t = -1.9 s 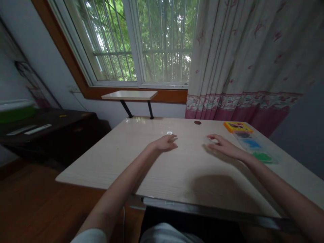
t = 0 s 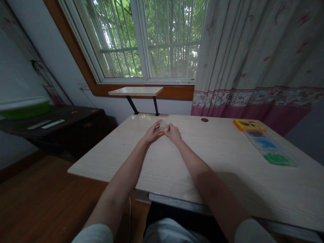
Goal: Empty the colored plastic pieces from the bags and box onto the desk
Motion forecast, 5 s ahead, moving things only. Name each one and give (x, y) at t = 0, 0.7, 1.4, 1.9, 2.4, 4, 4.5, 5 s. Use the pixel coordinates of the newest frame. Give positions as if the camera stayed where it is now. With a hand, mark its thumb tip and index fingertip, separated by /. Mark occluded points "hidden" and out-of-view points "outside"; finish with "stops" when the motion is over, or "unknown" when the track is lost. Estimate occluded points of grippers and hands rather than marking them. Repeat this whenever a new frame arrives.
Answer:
clear plastic case for yellow pieces: (163, 127) (166, 127) (163, 125) (161, 126) (153, 127) hidden (153, 122) (153, 122)
clear plastic case for green pieces: (278, 159) (278, 159) (278, 159) (278, 159) (278, 159) (279, 156) (277, 150) (174, 125)
green plastic pieces: (277, 159) (277, 159) (277, 159) (277, 159) (277, 159) (279, 158) (276, 156) (175, 130)
left hand: (164, 131)/(163, 121) (161, 129)/(163, 121) (161, 126)/(159, 117) (159, 124)/(155, 119) (150, 123)/(146, 122) unknown
right hand: (165, 131)/(167, 128) (170, 130)/(170, 127) (166, 129)/(166, 123) (166, 130)/(162, 125) (168, 130)/(164, 127) (279, 164)/(276, 151) (278, 156)/(272, 143) (177, 131)/(177, 117)

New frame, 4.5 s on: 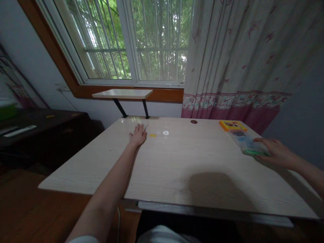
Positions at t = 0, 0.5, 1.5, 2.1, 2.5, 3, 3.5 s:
clear plastic case for green pieces: (255, 148) (163, 128) (154, 131) (154, 130) (153, 129) (152, 128) (130, 126)
green plastic pieces: (254, 153) (164, 133) (154, 133) (155, 136) stops
left hand: (146, 132)/(143, 125) (159, 139)/(157, 124) (156, 137)/(153, 125) (150, 135)/(150, 124) (147, 133)/(150, 126) (155, 134)/(154, 125) (128, 125)/(121, 124)
right hand: (255, 153)/(251, 141) (166, 135)/(165, 120) (158, 138)/(155, 129) (162, 136)/(159, 127) (163, 136)/(160, 128) (159, 136)/(157, 126) (162, 134)/(160, 128)

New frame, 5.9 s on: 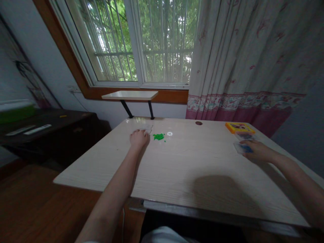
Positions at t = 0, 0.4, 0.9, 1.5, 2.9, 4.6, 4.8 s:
clear plastic case for blue pieces: hidden (228, 145) (164, 130) (166, 133) (164, 129) (141, 139) (139, 139)
clear plastic case for brown pieces: (245, 136) (245, 136) (245, 136) (245, 136) (245, 136) (241, 138) (232, 142)
blue plastic pieces: hidden (232, 145) (165, 133) (164, 136) (164, 139) stops
brown plastic pieces: (246, 136) (246, 136) (246, 136) (246, 136) (246, 136) (242, 138) (233, 142)
left hand: (147, 134)/(144, 131) (153, 131)/(153, 126) (167, 138)/(164, 125) (165, 138)/(164, 127) (157, 134)/(160, 127) (134, 139)/(129, 141) (134, 138)/(128, 138)

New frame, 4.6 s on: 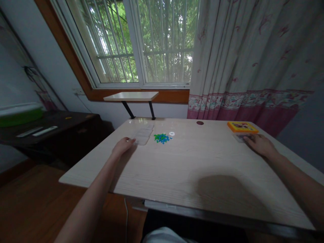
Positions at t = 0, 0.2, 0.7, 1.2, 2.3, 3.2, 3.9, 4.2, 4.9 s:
clear plastic case for brown pieces: (244, 138) (234, 141) (201, 146) (166, 132) (166, 133) (159, 130) (129, 157) (130, 155) (132, 149)
orange box with picture label: (242, 128) (242, 128) (242, 128) (242, 128) (242, 128) (242, 128) (241, 129) (227, 138) (220, 145)
brown plastic pieces: (245, 138) (236, 141) (205, 146) (167, 134) (169, 140) (165, 142) stops
left hand: (135, 139)/(130, 141) (135, 138)/(130, 139) (157, 133)/(156, 133) (171, 143)/(169, 129) (164, 140)/(165, 125) (164, 134)/(161, 126) (123, 152)/(119, 149) (132, 157)/(130, 150) (135, 149)/(132, 143)
right hand: (243, 138)/(247, 138) (235, 143)/(239, 139) (204, 153)/(201, 144) (169, 139)/(169, 128) (172, 139)/(170, 130) (173, 139)/(168, 133) (236, 134)/(242, 128) (225, 146)/(225, 137) (222, 154)/(215, 136)

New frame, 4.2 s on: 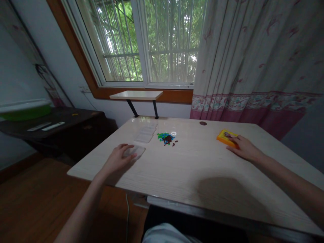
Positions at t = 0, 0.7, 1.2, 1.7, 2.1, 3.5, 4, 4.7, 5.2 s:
clear plastic case for brown pieces: (134, 152) (136, 146) stops
orange box with picture label: (229, 139) (223, 146) (180, 127) (176, 129) (175, 129) (172, 132) (172, 128) (169, 123) (169, 125)
left hand: (135, 154)/(133, 147) (139, 146)/(136, 140) (175, 143)/(175, 130) (168, 140)/(171, 129) (164, 141)/(168, 129) unknown
right hand: (228, 147)/(228, 138) (224, 154)/(217, 136) (180, 139)/(185, 114) (171, 141)/(178, 119) (174, 141)/(179, 120) (167, 142)/(167, 125) (174, 139)/(175, 121) (177, 139)/(174, 126) (178, 137)/(175, 129)

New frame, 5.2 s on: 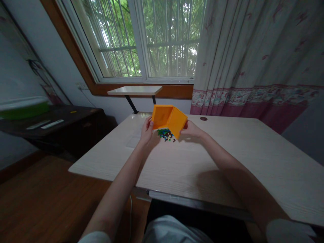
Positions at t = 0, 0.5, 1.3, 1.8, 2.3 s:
orange box with picture label: (170, 120) (169, 122) (110, 163) (118, 157) (125, 151)
left hand: (153, 121)/(154, 117) (170, 135)/(168, 125) (103, 168)/(98, 160) unknown
right hand: (178, 133)/(175, 124) (168, 131)/(169, 118) (196, 176)/(186, 169) unknown

